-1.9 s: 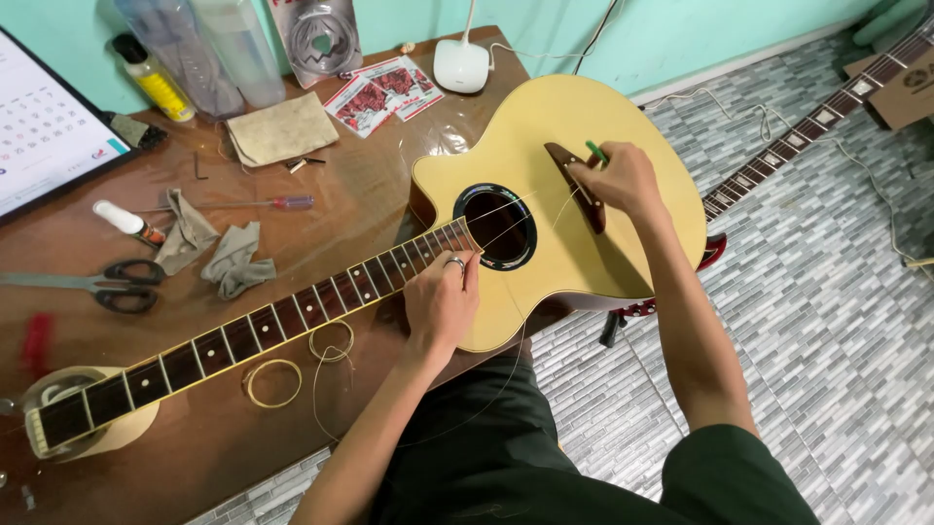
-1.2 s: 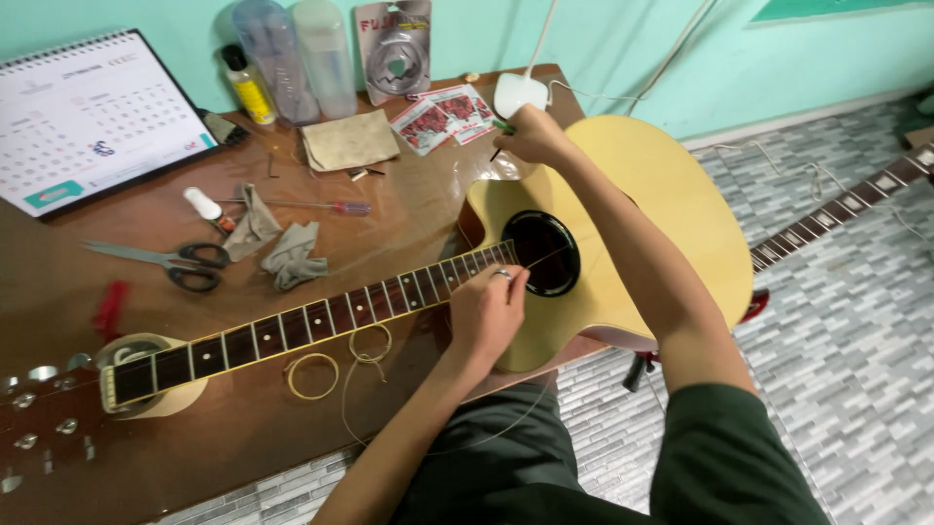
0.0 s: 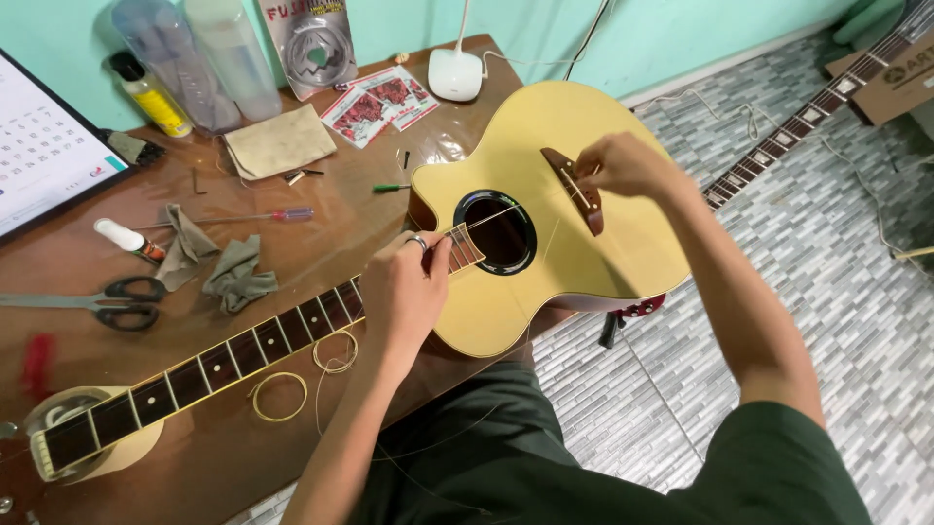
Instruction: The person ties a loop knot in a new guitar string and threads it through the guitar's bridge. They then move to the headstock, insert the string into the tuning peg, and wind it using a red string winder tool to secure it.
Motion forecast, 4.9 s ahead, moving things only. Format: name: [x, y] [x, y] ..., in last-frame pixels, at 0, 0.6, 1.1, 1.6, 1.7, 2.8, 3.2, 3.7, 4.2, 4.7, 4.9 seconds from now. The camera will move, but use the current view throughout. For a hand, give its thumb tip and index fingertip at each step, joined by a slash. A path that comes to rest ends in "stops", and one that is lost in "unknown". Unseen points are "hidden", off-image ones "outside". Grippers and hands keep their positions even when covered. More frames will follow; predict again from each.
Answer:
long thin guitar string: [474, 423] [416, 453] [443, 464] [422, 465] [407, 464] [465, 454] [451, 421] [446, 431] [454, 451] [446, 427] [449, 417]
left hand: [444, 242]/[443, 239] [301, 320]/[317, 320] [403, 484]/[411, 482] [302, 513]/outside [307, 471]/[319, 500] [465, 467]/[470, 460] [459, 444]/[411, 410] [388, 436]/[400, 400] [432, 456]/[457, 452] [428, 448]/[444, 432] [430, 428]/[433, 418]

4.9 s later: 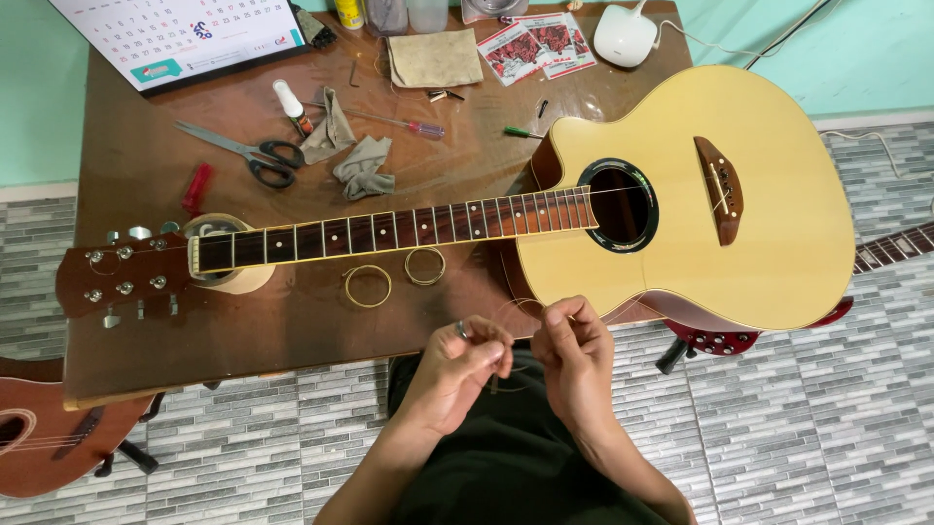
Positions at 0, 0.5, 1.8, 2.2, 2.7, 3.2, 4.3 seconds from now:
long thin guitar string: [521, 350] [503, 358] [507, 353] [508, 350] [516, 353] [509, 347] [494, 349]
left hand: [501, 352]/[506, 345] [483, 313]/[472, 322] [488, 328]/[492, 326] [498, 341]/[494, 330] [500, 346]/[499, 331] [493, 334]/[490, 326] [473, 319]/[483, 323]
right hand: [551, 312]/[552, 328] [546, 325]/[526, 349] [499, 341]/[496, 350] [500, 335]/[499, 341] [513, 338]/[510, 347] [505, 326]/[501, 327] [515, 341]/[503, 322]

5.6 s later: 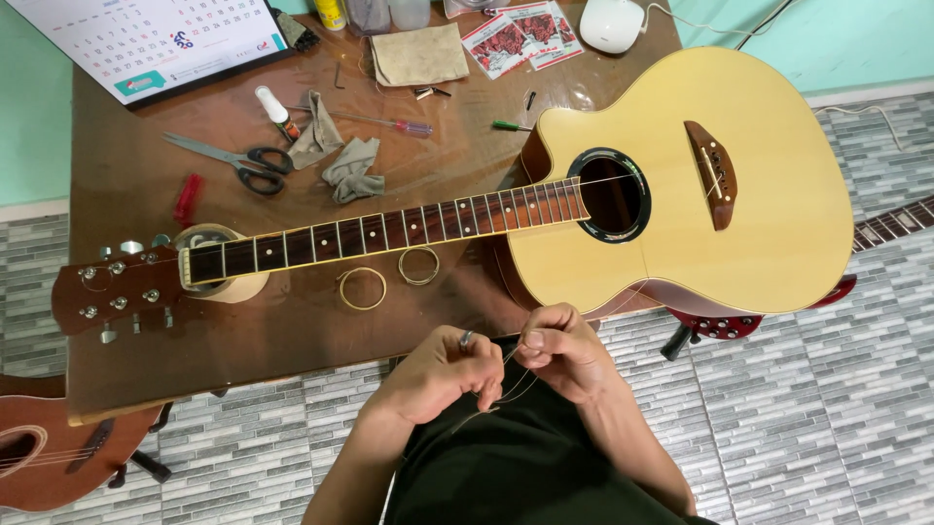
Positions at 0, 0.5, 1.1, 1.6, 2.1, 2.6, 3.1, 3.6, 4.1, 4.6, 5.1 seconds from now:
long thin guitar string: [511, 370] [497, 343] [501, 362] [510, 367] [497, 362] [499, 360] [503, 362] [494, 354] [480, 342] [489, 368] [488, 370]
left hand: [502, 371]/[471, 387] [505, 345]/[454, 296] [411, 303]/[422, 294] [484, 370]/[499, 375] [480, 327]/[465, 294] [410, 344]/[417, 326] [473, 372]/[495, 357] [473, 327]/[472, 315] [471, 332]/[475, 323] [493, 351]/[494, 321] [485, 342]/[483, 336]
right hand: [526, 342]/[531, 350] [520, 327]/[518, 335] [533, 331]/[538, 343] [534, 335]/[527, 348] [518, 341]/[516, 352] [538, 322]/[562, 341] [531, 325]/[538, 337] [529, 321]/[523, 334] [481, 335]/[476, 317] [491, 332]/[484, 328] [495, 346]/[488, 344]

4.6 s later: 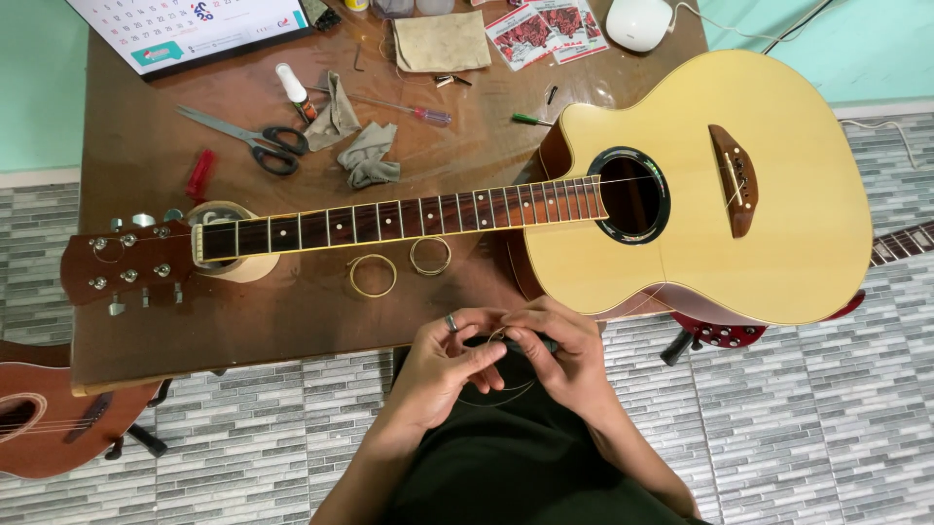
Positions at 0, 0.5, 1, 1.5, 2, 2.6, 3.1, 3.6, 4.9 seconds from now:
long thin guitar string: [501, 365] [499, 367] [502, 356] [489, 358] [494, 357] [493, 360] [515, 334] [519, 334] [509, 349]
left hand: [504, 348]/[506, 318] [497, 338]/[495, 332] [478, 318]/[475, 331] [464, 334]/[461, 345] [480, 329]/[481, 324] [477, 341]/[489, 334] [511, 327]/[513, 325] [518, 335]/[514, 333] [494, 325]/[501, 326]
right hand: [505, 329]/[498, 325] [509, 343]/[502, 341] [514, 330]/[505, 324] [485, 351]/[484, 335] [497, 336]/[497, 307] [492, 339]/[493, 337] [527, 317]/[532, 324] [528, 320]/[534, 323] [508, 325]/[512, 331]

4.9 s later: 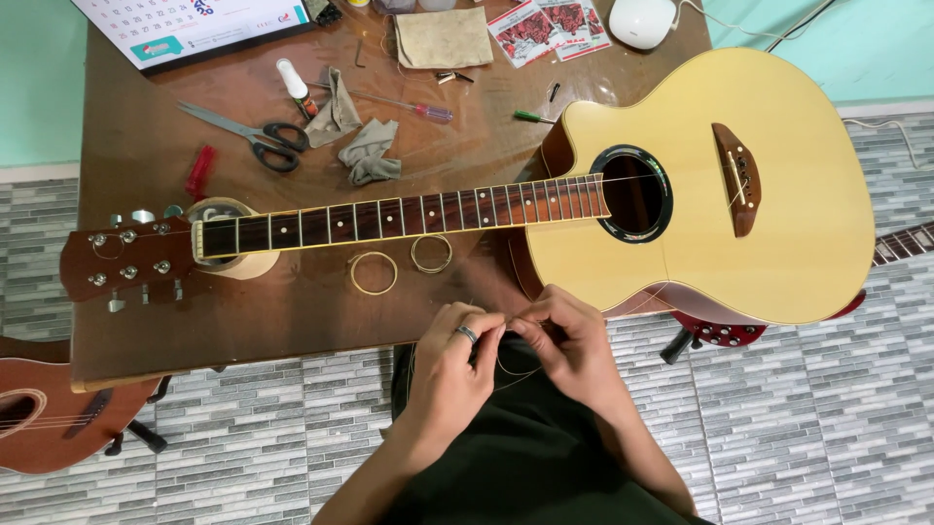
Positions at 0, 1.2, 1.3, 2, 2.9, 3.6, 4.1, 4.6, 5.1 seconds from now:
left hand: [498, 322]/[504, 324] [482, 326]/[480, 305] [452, 316]/[461, 295] [516, 347]/[518, 340] [498, 345]/[495, 344] [492, 350]/[492, 345] [496, 356]/[498, 351] [488, 335]/[492, 331] [509, 347]/[512, 327]
right hand: [512, 323]/[515, 329] [521, 333]/[525, 342] [523, 333]/[524, 343] [530, 336]/[528, 347] [516, 332]/[512, 328] [514, 344]/[516, 347] [512, 346]/[512, 344] [504, 326]/[501, 327] [518, 326]/[521, 330]

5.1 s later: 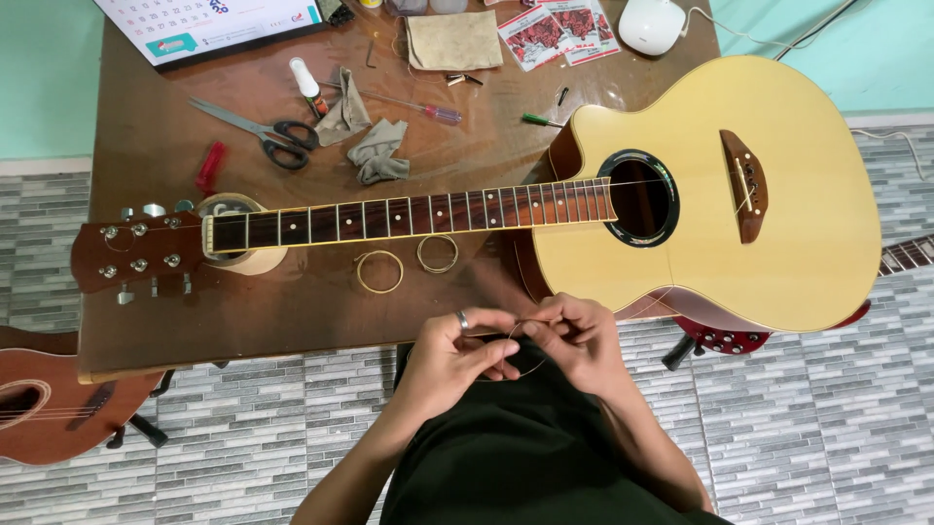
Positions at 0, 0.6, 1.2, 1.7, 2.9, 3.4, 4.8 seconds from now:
long thin guitar string: [521, 349] [509, 330] [508, 337] [517, 351] [506, 344] stops
left hand: [515, 348]/[518, 328] [498, 328]/[494, 335] [495, 331]/[499, 329] [504, 338]/[511, 352] [500, 333]/[502, 337] [497, 347]/[508, 333] [489, 332]/[509, 327]
right hand: [525, 327]/[527, 331] [517, 324]/[518, 320] [512, 327]/[517, 333] [517, 344]/[515, 342] [508, 327]/[513, 333] stops

